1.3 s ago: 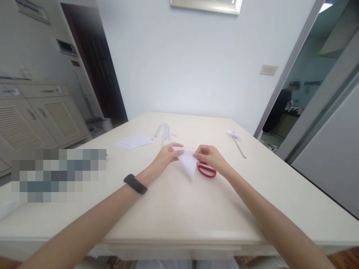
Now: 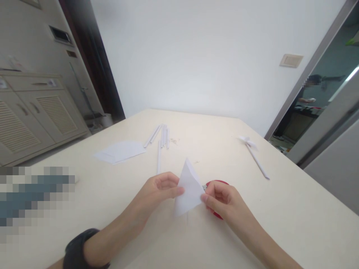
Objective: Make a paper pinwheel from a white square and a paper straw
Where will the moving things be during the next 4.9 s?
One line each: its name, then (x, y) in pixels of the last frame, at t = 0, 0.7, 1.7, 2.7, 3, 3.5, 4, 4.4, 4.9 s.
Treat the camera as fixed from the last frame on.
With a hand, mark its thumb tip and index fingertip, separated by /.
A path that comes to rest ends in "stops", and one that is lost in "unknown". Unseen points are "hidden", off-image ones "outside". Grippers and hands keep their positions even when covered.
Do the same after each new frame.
folded white paper triangle: (190, 191) (194, 188) (197, 180) (204, 173) (190, 191) (180, 207) (182, 204) stops
left hand: (184, 188)/(182, 189) (188, 191)/(185, 196) (186, 187)/(182, 196) (188, 190)/(187, 193) (189, 193)/(195, 184) (193, 204)/(194, 199) (187, 194)/(192, 193) (185, 189)/(190, 192) (182, 188)/(182, 189)
right hand: (201, 195)/(212, 205) (205, 190)/(216, 202) (211, 185)/(219, 197) (217, 180)/(225, 193) (205, 195)/(215, 207) (197, 211)/(207, 222) (198, 207)/(210, 219) (200, 206)/(210, 217) (198, 211)/(207, 222)

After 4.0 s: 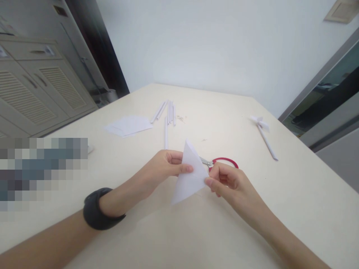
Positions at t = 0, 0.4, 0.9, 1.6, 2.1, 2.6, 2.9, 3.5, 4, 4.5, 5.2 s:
folded white paper triangle: (190, 174) (191, 173) (189, 173) (187, 179) (186, 182) (185, 184) (184, 184) (192, 171) (194, 166) (195, 166) (200, 159)
left hand: (195, 166)/(200, 166) (193, 161)/(198, 164) (190, 160)/(190, 161) (187, 153)/(189, 160) (185, 149)/(187, 156) (185, 150)/(185, 159) (184, 148)/(185, 157) (198, 173)/(200, 170) (192, 163)/(191, 164) (191, 157)/(193, 167) (192, 161)/(187, 164)
right hand: (206, 178)/(216, 189) (207, 177)/(217, 187) (205, 182)/(214, 191) (202, 183)/(212, 192) (202, 185)/(212, 193) (201, 186)/(211, 194) (201, 186)/(210, 194) (207, 178)/(216, 188) (208, 176)/(217, 187) (209, 176)/(219, 186) (215, 168)/(224, 181)

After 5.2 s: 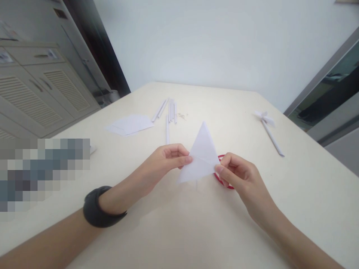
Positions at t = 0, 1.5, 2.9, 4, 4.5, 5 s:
folded white paper triangle: (201, 156) (212, 149) (200, 172) (201, 175) (203, 169) (204, 168)
left hand: (194, 159)/(189, 162) (197, 162)/(193, 167) (198, 172)/(203, 169) (205, 202)/(218, 185) (205, 212)/(212, 210) (204, 209)/(213, 203)
right hand: (217, 166)/(227, 178) (227, 156)/(233, 170) (217, 164)/(223, 174) (219, 163)/(221, 174) (222, 160)/(223, 171) (223, 161)/(225, 171)

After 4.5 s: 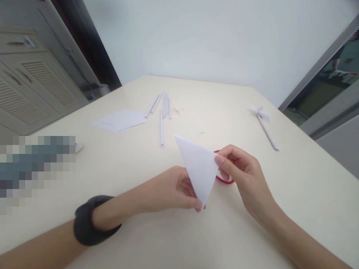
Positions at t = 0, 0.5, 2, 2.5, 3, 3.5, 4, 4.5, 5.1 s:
folded white paper triangle: (199, 165) (200, 164) (194, 159) (171, 140) (151, 132) (153, 136) (151, 138) stops
red-handled scissors: (219, 167) (219, 167) (219, 167) (215, 160) (223, 176) (219, 190) (218, 188) stops
left hand: (201, 209)/(209, 206) (200, 205)/(210, 199) (204, 193)/(205, 192) (193, 164)/(191, 176) (186, 156)/(186, 166) (186, 161)/(188, 170) stops
right hand: (218, 156)/(220, 167) (220, 156)/(221, 166) (223, 150)/(216, 158) (220, 166)/(222, 163) (213, 180)/(218, 180) (198, 189)/(214, 197) (200, 184)/(209, 196) (200, 184)/(206, 198) (198, 185)/(213, 198)

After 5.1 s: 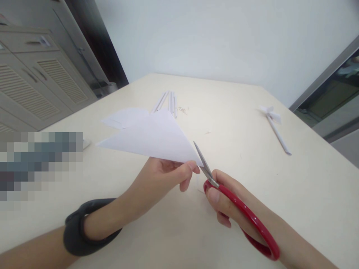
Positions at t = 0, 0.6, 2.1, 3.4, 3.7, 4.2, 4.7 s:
folded white paper triangle: (155, 138) (156, 138) (156, 141) (157, 140) (160, 141) (153, 143) (161, 150)
left hand: (194, 162)/(194, 175) (194, 162)/(193, 174) (193, 162)/(184, 187) (192, 165)/(185, 186) (193, 164)/(189, 182) (187, 154)/(171, 185) (193, 164)/(178, 192)

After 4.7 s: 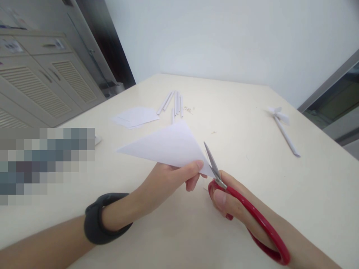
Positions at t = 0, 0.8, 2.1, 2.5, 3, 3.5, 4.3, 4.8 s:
folded white paper triangle: (170, 147) (172, 148) (172, 149) (172, 150) (173, 149) (175, 153) (177, 156) (177, 156)
right hand: (212, 190)/(224, 204) (211, 189)/(225, 206) (208, 187)/(222, 205) (208, 188)/(217, 205) (206, 189)/(219, 204) (209, 186)/(225, 205) (210, 187)/(229, 209) (208, 184)/(226, 206)

